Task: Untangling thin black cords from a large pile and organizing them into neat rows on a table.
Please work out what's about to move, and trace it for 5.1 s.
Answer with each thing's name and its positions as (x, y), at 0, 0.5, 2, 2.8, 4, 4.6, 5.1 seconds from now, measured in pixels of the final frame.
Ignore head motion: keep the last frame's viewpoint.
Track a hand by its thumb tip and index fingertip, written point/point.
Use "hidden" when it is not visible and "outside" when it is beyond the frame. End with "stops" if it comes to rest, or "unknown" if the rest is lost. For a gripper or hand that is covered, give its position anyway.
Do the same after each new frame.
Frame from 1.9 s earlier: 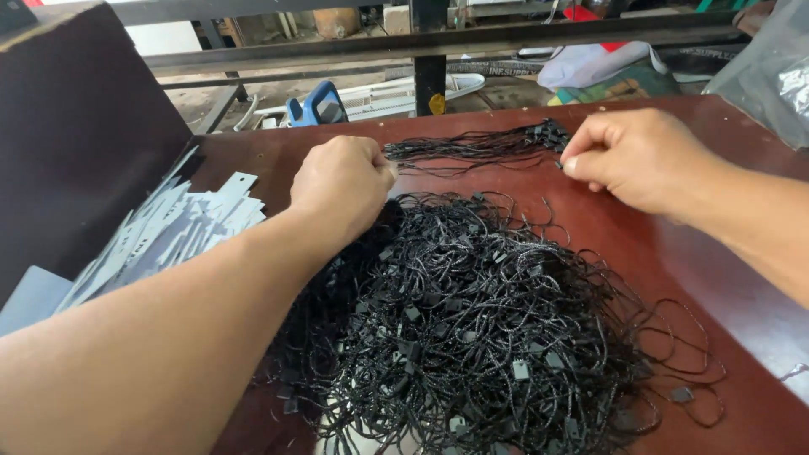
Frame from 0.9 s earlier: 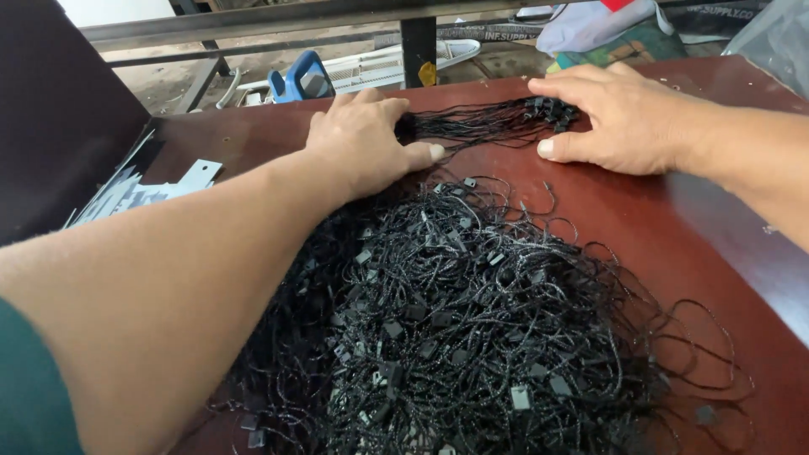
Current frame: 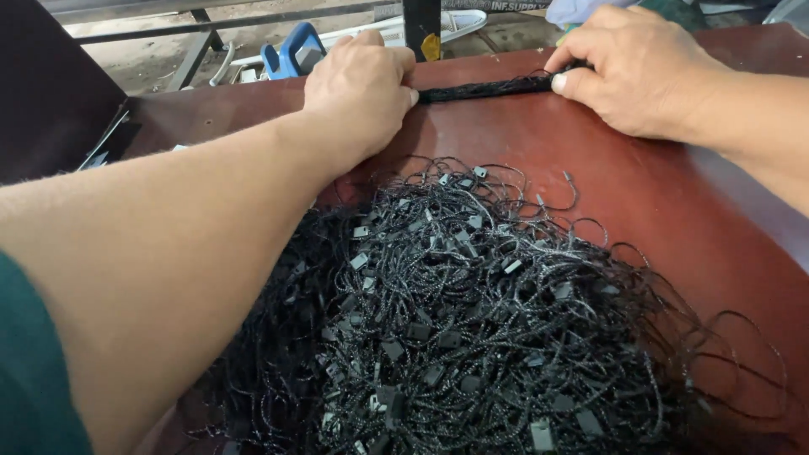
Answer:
left hand: (409, 90)/(406, 91) (424, 94)/(396, 92) (434, 122)/(404, 125) (399, 170)/(397, 173) (382, 236)/(377, 250) (378, 232)/(376, 219) (422, 244)/(416, 239)
right hand: (560, 81)/(552, 72) (558, 90)/(546, 59) (557, 139)/(556, 112) (602, 167)/(569, 148) (625, 224)/(586, 211) (623, 234)/(570, 236) (635, 226)/(591, 215)

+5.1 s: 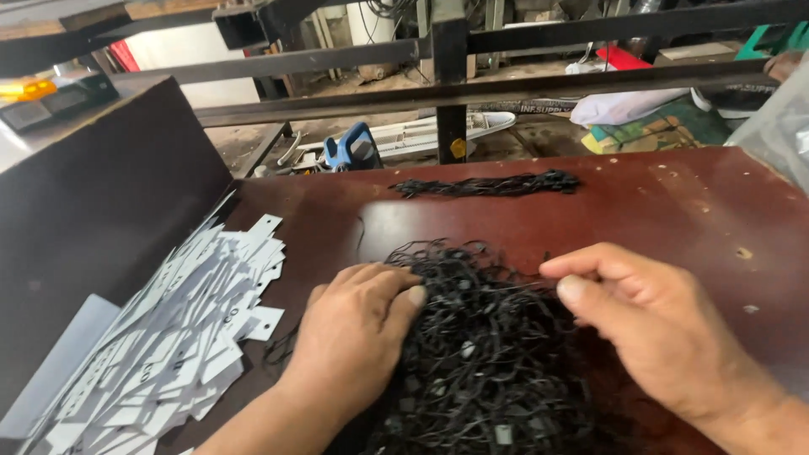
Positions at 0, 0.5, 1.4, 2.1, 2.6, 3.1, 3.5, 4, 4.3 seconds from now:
thin black tag cord: hidden hidden hidden (523, 255) (536, 188) (486, 207) (489, 216) (487, 211) (483, 214)
left hand: (421, 293)/(420, 292) (436, 285)/(435, 282) (417, 283)/(421, 265) (462, 255)/(435, 192) (435, 231)/(436, 253) (393, 206)/(397, 222) (399, 210)/(405, 218) (401, 211)/(403, 216) (401, 208)/(402, 211)
right hand: (570, 290)/(544, 282) (549, 287)/(530, 276) (516, 265)/(514, 255) (522, 222)/(516, 238) (643, 140)/(647, 140) (585, 207)/(582, 204) (573, 205)/(567, 211) (577, 197)/(571, 198) (584, 205)/(578, 201)

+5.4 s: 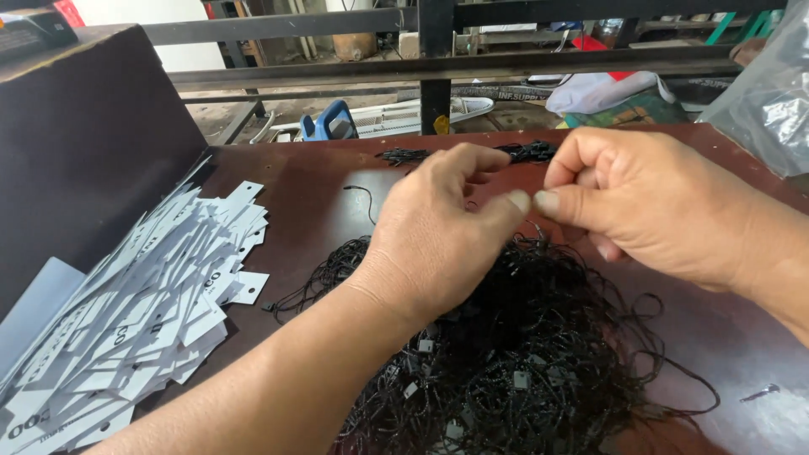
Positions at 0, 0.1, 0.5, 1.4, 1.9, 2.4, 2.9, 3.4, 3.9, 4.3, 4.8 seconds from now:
thin black tag cord: (532, 215) (519, 209) (521, 157) (479, 171) (474, 170) (474, 170) (474, 170) (474, 170) hidden hidden hidden
thin black tag cord: hidden hidden hidden hidden hidden hidden hidden hidden (512, 161) (527, 129) (521, 153)
left hand: (523, 200)/(505, 165) (553, 223)/(536, 163) (456, 187)/(457, 210) (386, 170)/(406, 176) (414, 163)/(416, 172) (428, 174)/(419, 175) (416, 179)/(424, 175) (427, 230)/(433, 229) (426, 225)/(434, 229) (519, 152)/(500, 141) (503, 135)/(504, 158)
right hand: (537, 195)/(552, 205) (528, 178)/(556, 195) (594, 118)/(590, 127) (557, 168)/(553, 175) (556, 165)/(548, 163) (549, 174)/(535, 176) (552, 184)/(538, 181) (496, 228)/(498, 228) (562, 90)/(559, 94) (544, 52)/(544, 55) (505, 157)/(483, 135)

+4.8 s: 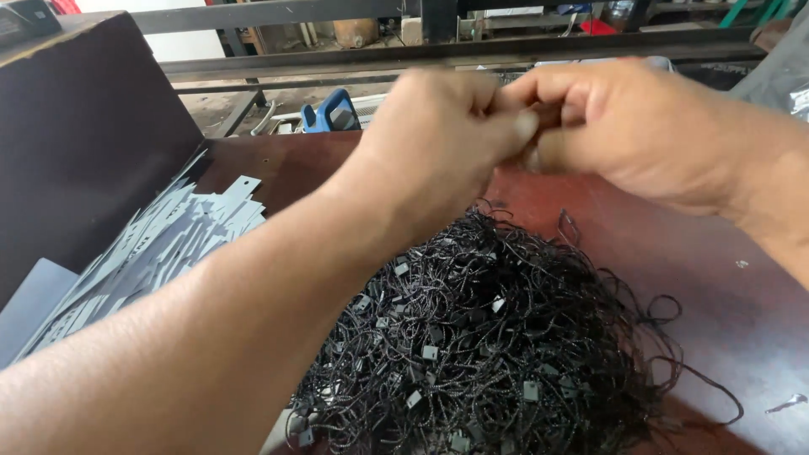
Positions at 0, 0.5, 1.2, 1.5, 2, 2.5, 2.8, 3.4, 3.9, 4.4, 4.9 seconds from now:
thin black tag cord: (531, 145) (482, 158) (486, 164) hidden hidden hidden hidden hidden hidden hidden hidden
thin black tag cord: hidden hidden hidden hidden hidden hidden hidden hidden hidden (482, 142) (525, 160)
left hand: (512, 126)/(513, 152) (394, 154)/(396, 170) (402, 155)/(403, 160) (464, 174)/(452, 178) (447, 173)/(432, 167) (433, 218)/(434, 207) (438, 238)/(437, 234) (420, 215)/(424, 216) (407, 201)/(410, 222) (467, 103)/(451, 120) (505, 107)/(498, 110)
right hand: (514, 150)/(490, 126) (577, 161)/(568, 162) (574, 148)/(568, 154) (559, 178)/(552, 181) (553, 171)/(546, 161) (575, 249)/(550, 236) (580, 257)/(567, 266) (591, 259)/(569, 253) (625, 198)/(591, 209) (479, 159)/(467, 157) (501, 106)/(497, 126)

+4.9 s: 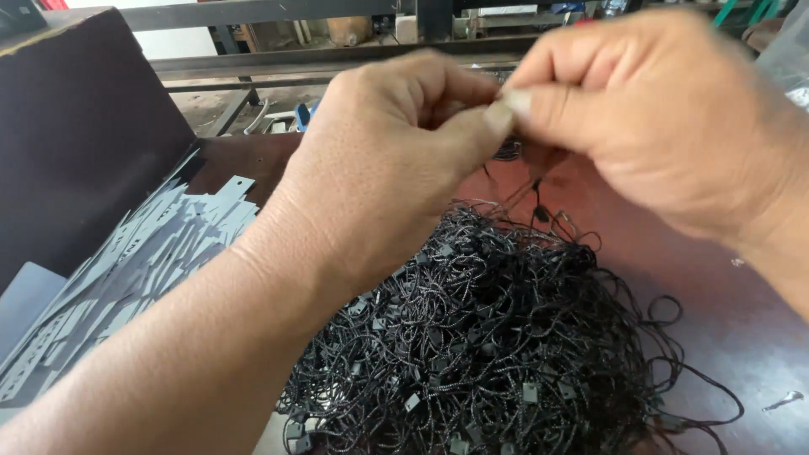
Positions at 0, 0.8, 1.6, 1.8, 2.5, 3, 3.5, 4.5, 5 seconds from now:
thin black tag cord: (523, 158) (486, 57) (480, 161) (480, 166) (470, 159) hidden hidden hidden hidden
left hand: (504, 104)/(496, 107) (462, 45)/(467, 88) (385, 165)/(394, 174) (393, 164)/(386, 176) (385, 180)/(398, 176) (402, 230)/(403, 239) (407, 217)/(403, 216) (417, 216)/(429, 228) (424, 213)/(437, 219)
right hand: (499, 103)/(494, 124) (503, 43)/(492, 74) (570, 161)/(564, 167) (559, 166)/(564, 167) (592, 168)/(585, 170) (559, 236)/(553, 247) (547, 282)/(530, 251) (508, 272)/(494, 247) (463, 246)/(466, 252)

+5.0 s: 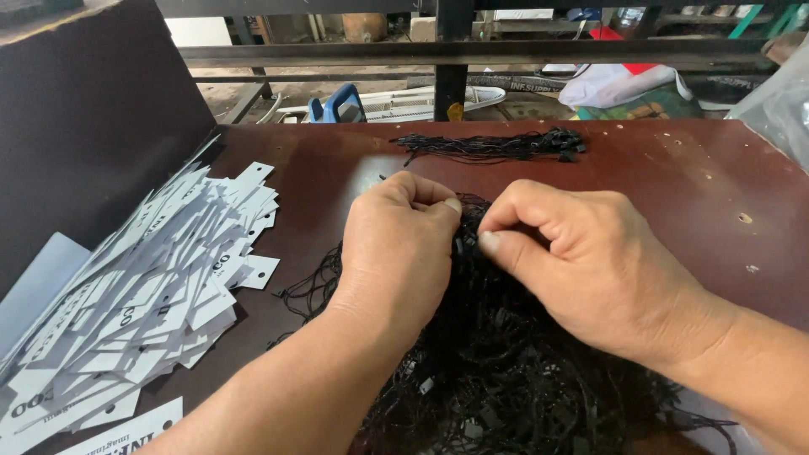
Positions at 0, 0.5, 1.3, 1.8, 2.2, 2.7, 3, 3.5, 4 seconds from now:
thin black tag cord: hidden (468, 227) (554, 97) (540, 98) (589, 50) (496, 173) (493, 161) (491, 159) hidden
left hand: (448, 208)/(460, 215) (450, 204)/(447, 211) (507, 171)/(512, 199) (505, 189)/(479, 224) (478, 97)/(473, 148) (399, 166)/(408, 179) (393, 152)/(406, 166) (396, 156)/(398, 159) (444, 221)/(444, 230)
right hand: (486, 243)/(487, 248) (476, 237)/(487, 243) (627, 18)/(628, 20) unknown

